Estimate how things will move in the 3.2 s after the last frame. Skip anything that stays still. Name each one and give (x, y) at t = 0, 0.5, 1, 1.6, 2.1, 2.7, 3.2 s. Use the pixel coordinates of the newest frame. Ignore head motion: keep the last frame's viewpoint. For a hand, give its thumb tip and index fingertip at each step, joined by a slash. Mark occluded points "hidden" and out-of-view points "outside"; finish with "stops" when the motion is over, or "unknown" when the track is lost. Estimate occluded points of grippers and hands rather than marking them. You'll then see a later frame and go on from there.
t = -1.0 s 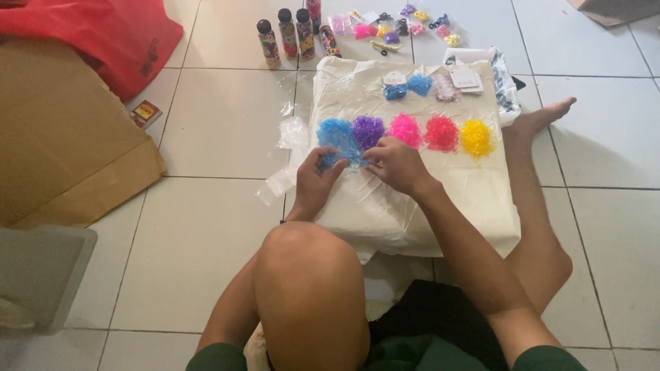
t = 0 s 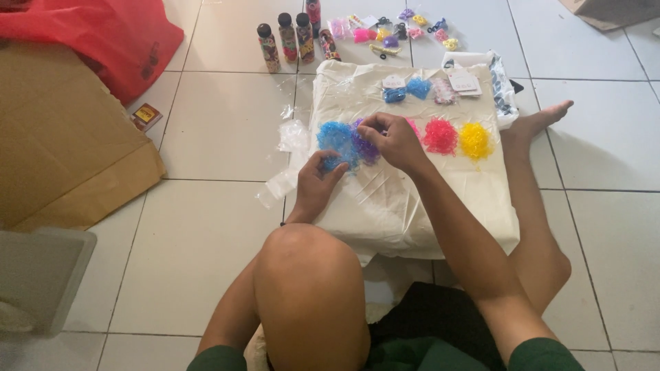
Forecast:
small clear plastic bag of blue rubber bands: (339, 158) (339, 159) (341, 161) (342, 162) (345, 172) (354, 179) (380, 177)
left hand: (347, 167)/(338, 157) (349, 168)/(341, 157) (353, 172)/(344, 160) (355, 172)/(345, 160) (359, 181)/(349, 166) (366, 191)/(359, 178) (357, 177)/(352, 157)
right hand: (359, 131)/(359, 130) (361, 123)/(361, 123) (352, 140)/(350, 138) (354, 137)/(350, 137) (343, 158)/(352, 168) (374, 128)/(367, 134) (375, 189)/(377, 182)

